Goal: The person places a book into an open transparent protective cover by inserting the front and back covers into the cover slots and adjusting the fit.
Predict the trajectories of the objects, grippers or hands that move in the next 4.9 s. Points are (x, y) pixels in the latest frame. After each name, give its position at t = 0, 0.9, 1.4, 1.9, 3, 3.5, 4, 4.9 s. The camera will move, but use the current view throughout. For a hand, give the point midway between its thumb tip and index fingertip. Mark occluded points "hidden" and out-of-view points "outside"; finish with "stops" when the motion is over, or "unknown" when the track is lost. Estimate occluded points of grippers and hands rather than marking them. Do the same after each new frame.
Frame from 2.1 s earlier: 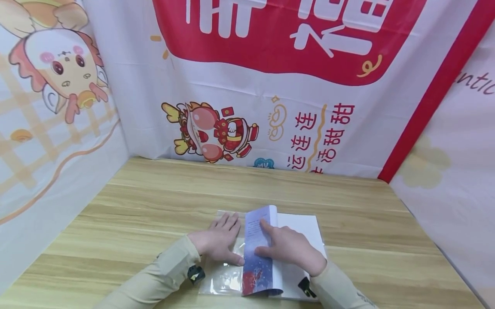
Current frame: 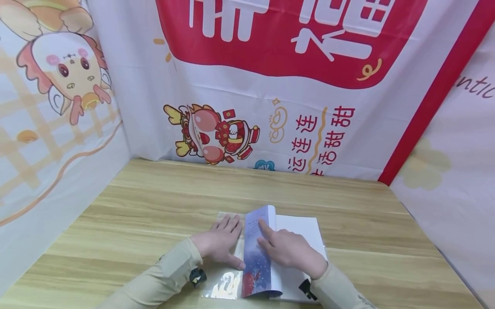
right hand: (254, 231) (263, 239) (262, 241) (262, 241) (262, 242) (262, 243) (261, 243) (257, 240)

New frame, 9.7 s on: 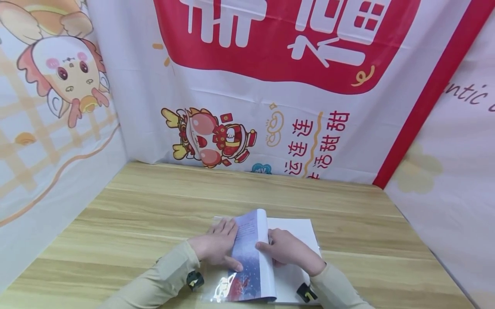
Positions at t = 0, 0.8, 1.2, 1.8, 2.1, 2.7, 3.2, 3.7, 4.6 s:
right hand: (255, 244) (252, 252) (253, 254) (253, 244) (253, 244) (255, 246) (255, 244) (253, 232) (256, 232)

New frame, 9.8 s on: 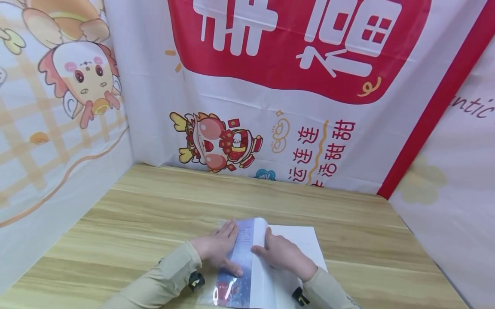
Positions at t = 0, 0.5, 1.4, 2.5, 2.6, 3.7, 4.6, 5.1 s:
right hand: (258, 236) (257, 241) (258, 246) (261, 254) (261, 254) (258, 256) (256, 248) (256, 249)

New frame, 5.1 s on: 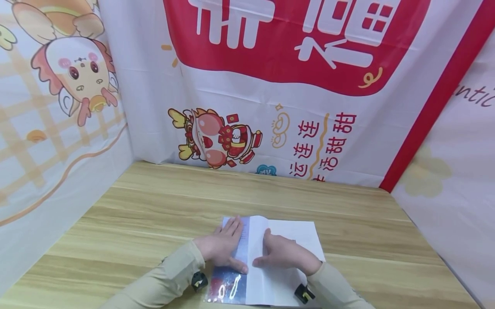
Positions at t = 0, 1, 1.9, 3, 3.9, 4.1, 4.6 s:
right hand: (257, 245) (260, 257) (256, 248) (296, 241) (311, 241) stops

